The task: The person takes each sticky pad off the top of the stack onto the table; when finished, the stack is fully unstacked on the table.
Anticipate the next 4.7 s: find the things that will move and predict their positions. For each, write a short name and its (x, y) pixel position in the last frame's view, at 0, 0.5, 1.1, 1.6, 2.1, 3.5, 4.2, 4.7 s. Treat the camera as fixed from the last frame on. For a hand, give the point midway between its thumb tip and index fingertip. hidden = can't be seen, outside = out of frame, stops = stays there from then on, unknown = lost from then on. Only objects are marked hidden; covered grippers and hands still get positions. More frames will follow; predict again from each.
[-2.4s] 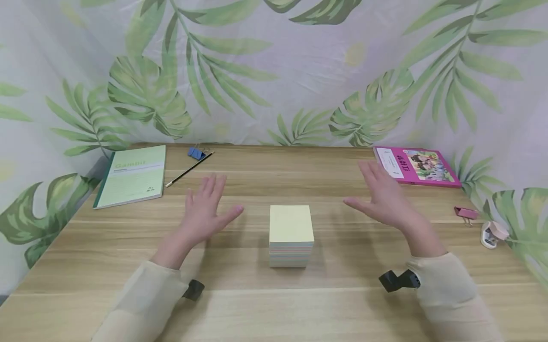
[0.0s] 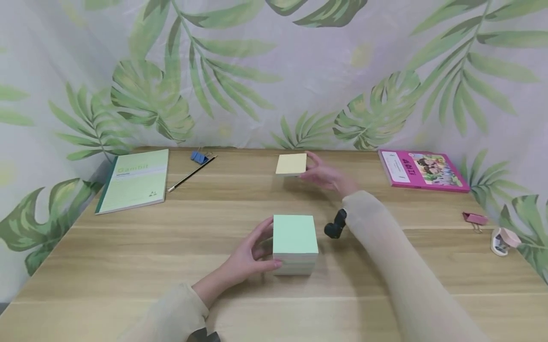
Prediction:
yellow sticky pad: (291, 164) (272, 180) (264, 180) stops
green sticky pad: (295, 234) (295, 234) (295, 234) (295, 234) (294, 233) (319, 179) (298, 177) (298, 178)
right hand: (294, 164) (274, 178) (268, 180) (292, 187) (297, 228) (322, 180) (300, 175) (305, 176)

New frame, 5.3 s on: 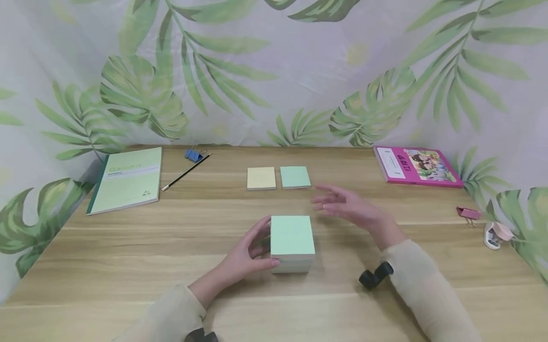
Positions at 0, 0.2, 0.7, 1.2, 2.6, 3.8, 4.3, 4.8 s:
green sticky pad: (292, 235) (292, 235) (295, 235) (326, 208) (325, 173) stops
pink sticky pad: hidden hidden hidden (292, 237) (292, 237) (292, 238) (297, 236) (328, 209)
right hand: (309, 196) (299, 220) (296, 234) (328, 204) (330, 171) (293, 236) (298, 237) (330, 207)

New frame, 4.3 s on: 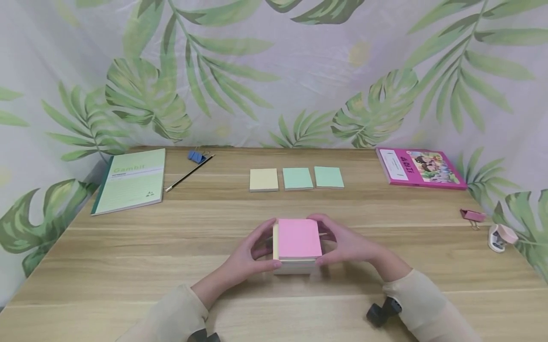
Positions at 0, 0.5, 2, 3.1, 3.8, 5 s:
pink sticky pad: (300, 237) (331, 210) (365, 178) stops
yellow sticky pad: (276, 242) (276, 242) (276, 242) (292, 243) (313, 227) (251, 205)
right hand: (301, 238) (332, 209) (359, 184) (295, 239) (316, 221) (254, 201)

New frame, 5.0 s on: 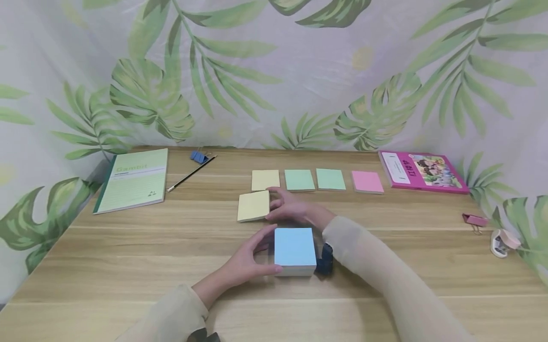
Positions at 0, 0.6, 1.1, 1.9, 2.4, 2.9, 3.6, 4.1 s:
blue sticky pad: (295, 247) (295, 247) (295, 247) (295, 246) (299, 246) (319, 223) (292, 207) (292, 207)
right hand: (256, 202) (273, 198) (300, 208) (296, 243) (301, 244) (320, 218) (295, 202) (309, 202)

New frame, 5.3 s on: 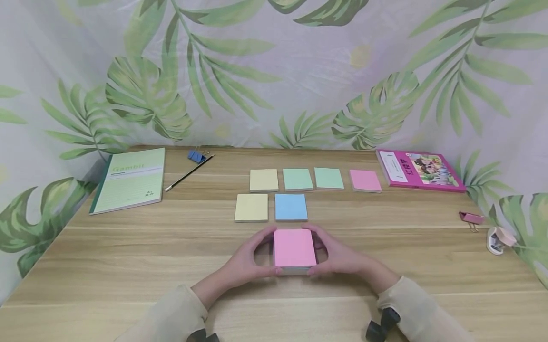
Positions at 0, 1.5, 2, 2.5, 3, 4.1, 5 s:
pink sticky pad: (295, 247) (326, 204) stops
blue sticky pad: hidden (293, 250) (293, 250) (293, 250) (295, 250) (368, 204) (361, 208)
right hand: (295, 246) (331, 200) (322, 216) (295, 245) (296, 249) (368, 201) (375, 201)

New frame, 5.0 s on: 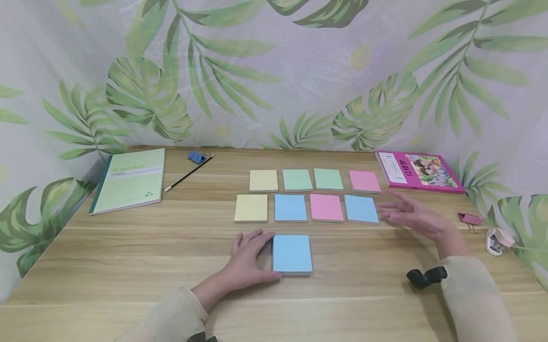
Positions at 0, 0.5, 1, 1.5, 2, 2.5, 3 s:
blue sticky pad: (292, 254) (292, 254) (292, 253) (308, 249) (374, 213) (404, 207) (400, 208)
right hand: (375, 202) (314, 231) (293, 252) (309, 243) (375, 212) (404, 205) (400, 206)

